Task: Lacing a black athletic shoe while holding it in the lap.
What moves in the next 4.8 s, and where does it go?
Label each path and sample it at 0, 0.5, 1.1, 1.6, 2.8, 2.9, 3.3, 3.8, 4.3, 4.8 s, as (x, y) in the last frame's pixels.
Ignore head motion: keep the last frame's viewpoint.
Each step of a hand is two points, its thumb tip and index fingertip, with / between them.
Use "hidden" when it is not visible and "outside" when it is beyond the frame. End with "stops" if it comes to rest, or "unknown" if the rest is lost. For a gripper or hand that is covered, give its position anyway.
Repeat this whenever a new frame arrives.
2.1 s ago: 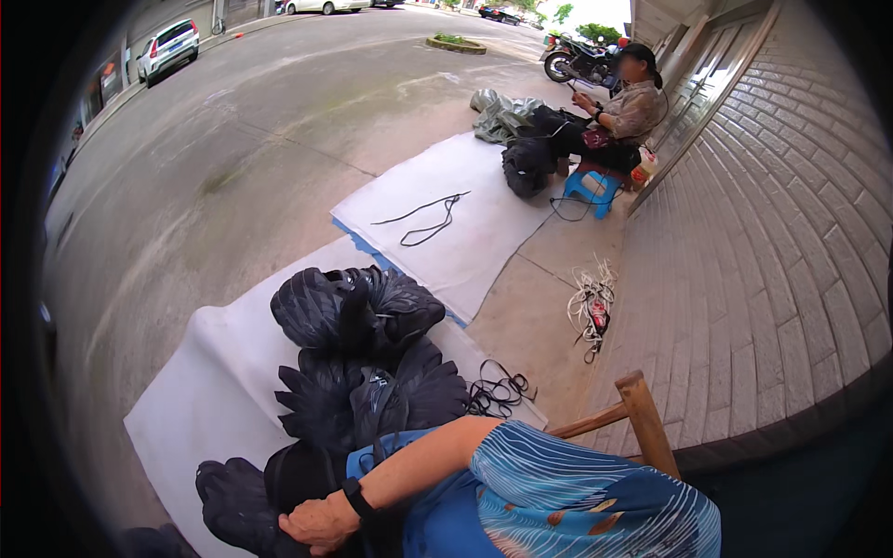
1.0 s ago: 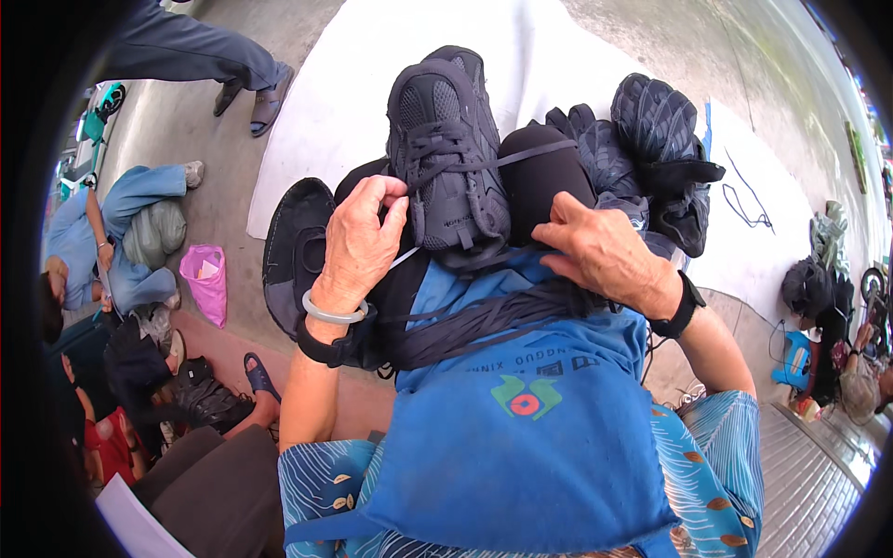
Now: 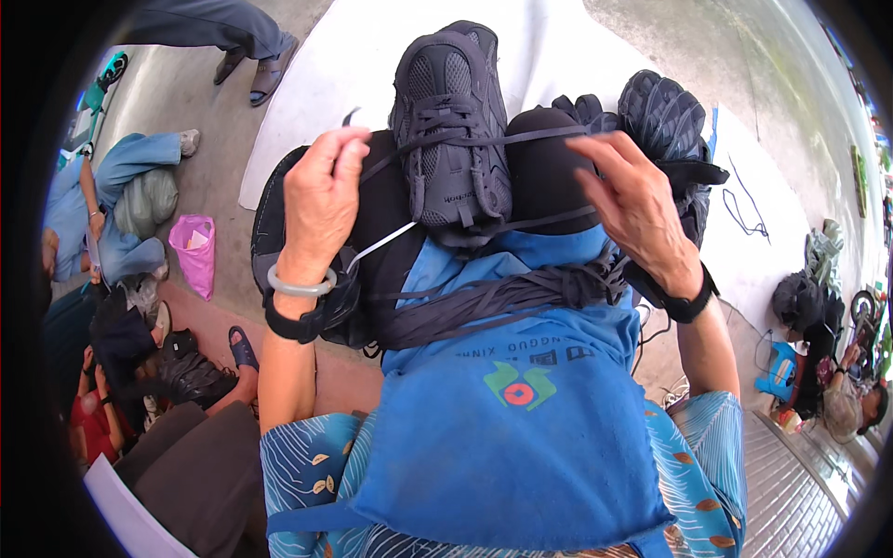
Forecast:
left hand: (356, 143)/(362, 129) (382, 183)/(390, 181) (400, 158)/(408, 164) (393, 145)/(390, 142) (407, 148)/(394, 134) (405, 147)/(390, 131) (417, 173)/(397, 140) (406, 166)/(407, 137) (416, 148)/(424, 133) (468, 243)/(461, 228)
right hand: (582, 179)/(572, 149) (533, 123)/(529, 118) (543, 237)/(549, 228) (579, 203)/(576, 184) (559, 201)/(552, 188) (554, 199)/(548, 187) (500, 137)/(494, 127) (502, 147)/(502, 139) (506, 143)/(504, 133) (486, 150)/(498, 125)

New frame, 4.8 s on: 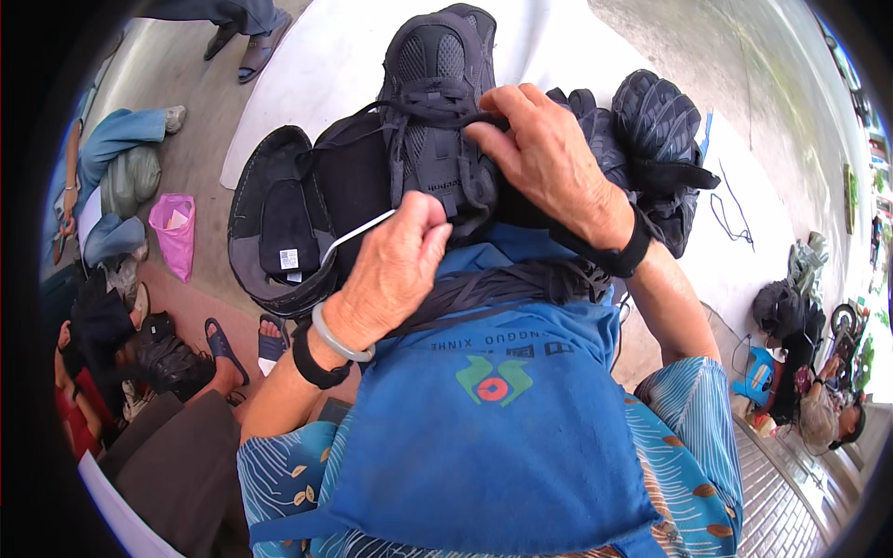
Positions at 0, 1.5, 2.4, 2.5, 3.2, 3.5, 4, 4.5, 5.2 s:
black shoelace: (437, 117) (451, 118) (424, 139) (425, 142) (444, 183) (443, 165) (440, 167) (439, 171) (421, 182)
left hand: (450, 235)/(444, 219) (475, 155)/(464, 138) (485, 362)/(492, 362) (457, 250)/(495, 283) (540, 349)/(537, 358) (472, 290)/(477, 292) (399, 129)/(396, 124) (425, 169)/(455, 194) (455, 210)/(464, 237)
right hand: (474, 140)/(488, 114) (498, 159)/(499, 142) (525, 278)/(518, 274) (719, 431)/(699, 419) (489, 211)/(459, 243) (464, 210)/(443, 225) (463, 225)/(453, 249) (422, 283)/(428, 281) (462, 257)/(454, 226)

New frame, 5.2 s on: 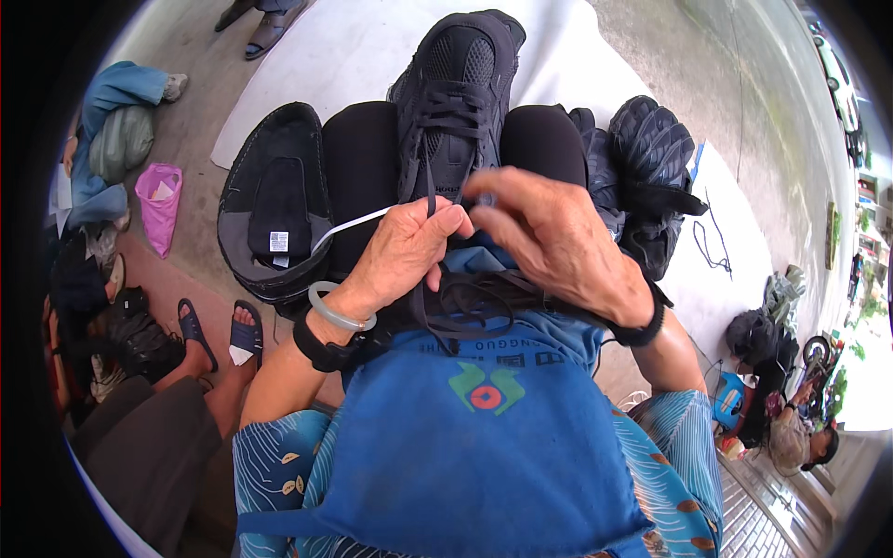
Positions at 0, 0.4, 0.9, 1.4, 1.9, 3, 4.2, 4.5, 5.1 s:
black shoelace: (430, 174) (424, 176) (421, 175) (424, 176) (420, 182) (424, 186) (448, 148) (453, 139) (453, 142)
left hand: (462, 207)/(465, 236) (429, 189)/(439, 224) (417, 180)/(390, 229) (421, 189)/(401, 229) (418, 196)/(398, 230) (446, 268)/(450, 282) (391, 158)/(406, 192) (271, 159)/(287, 172) (89, 281)/(88, 260)
right hand: (469, 253)/(464, 220) (474, 185)/(470, 135) (483, 185)/(462, 134) (478, 184)/(447, 129) (490, 184)/(469, 129) (501, 212)/(501, 180) (487, 203)/(468, 201) (564, 172)/(546, 177) (598, 171)/(597, 175)

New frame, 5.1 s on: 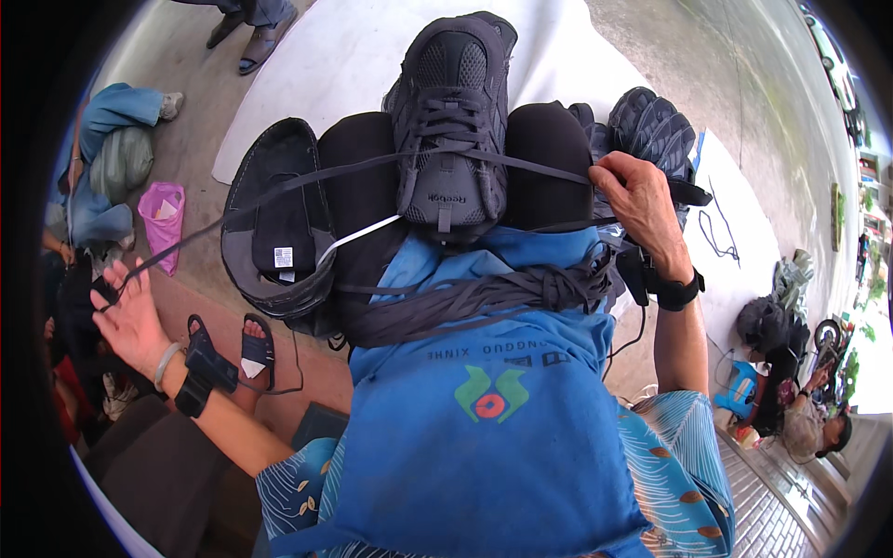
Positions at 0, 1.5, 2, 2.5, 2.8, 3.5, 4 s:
left hand: (97, 310)/(94, 289) (429, 161)/(427, 141) (419, 151)/(427, 144) (407, 152)/(405, 148) (372, 162)/(372, 160) (299, 153)/(294, 154) (415, 159)/(409, 140)
right hand: (596, 168)/(596, 172) (475, 152)/(468, 136) (464, 160)/(464, 137) (505, 175)/(512, 162) (555, 157)/(560, 163) (608, 171)/(614, 175) (505, 185)/(500, 161)

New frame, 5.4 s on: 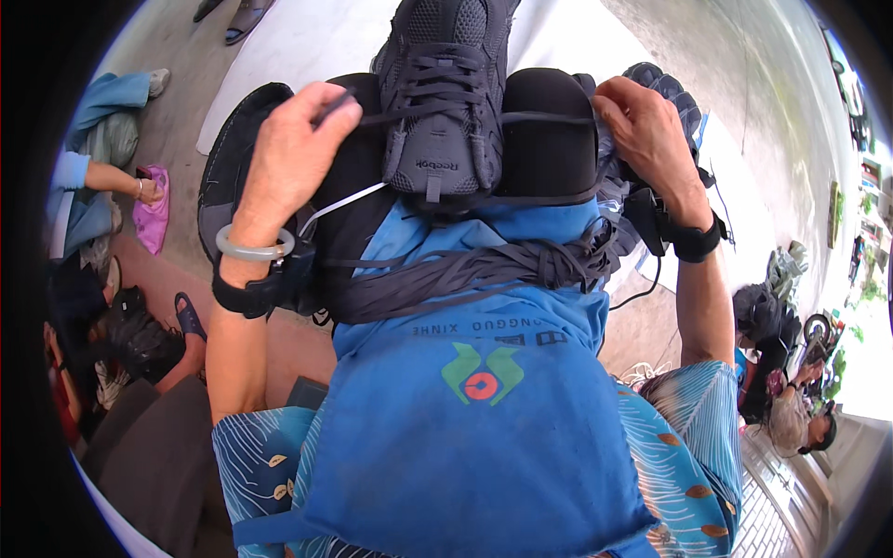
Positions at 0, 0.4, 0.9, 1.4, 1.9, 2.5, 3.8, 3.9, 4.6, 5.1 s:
left hand: (353, 100)/(345, 98) (173, 132)/(201, 129) (292, 171)/(322, 158) (357, 185)/(366, 177) (366, 158)/(375, 158) (383, 141)/(386, 142) (380, 102)/(381, 107) (381, 102)/(382, 108) (390, 106)/(384, 104) (400, 138)/(387, 98)
right hand: (599, 94)/(599, 97) (515, 213)/(525, 202) (583, 193)/(582, 176) (528, 207)/(522, 192) (548, 203)/(539, 192) (522, 106)/(522, 114) (532, 144)/(526, 133) (521, 146)/(517, 134) (500, 124)/(508, 122) (473, 166)/(508, 132)

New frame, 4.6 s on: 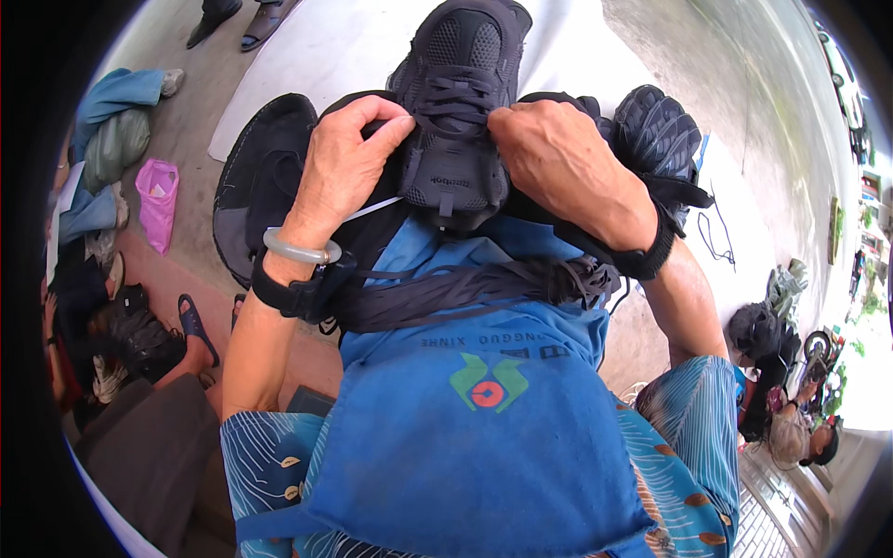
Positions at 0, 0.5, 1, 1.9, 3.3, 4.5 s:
black shoelace: (455, 128) (461, 132) (458, 118) (461, 98) (462, 121) (456, 109)
left hand: (408, 122)/(401, 121) (417, 153)/(406, 115) (402, 132)/(404, 110) (419, 128)/(433, 113) (445, 268)/(452, 265) (423, 131)/(420, 128)
right hand: (511, 145)/(519, 143) (484, 184)/(519, 153) (501, 160)/(507, 139) (495, 143)/(502, 133) (504, 268)/(488, 269) (478, 144)/(487, 135)

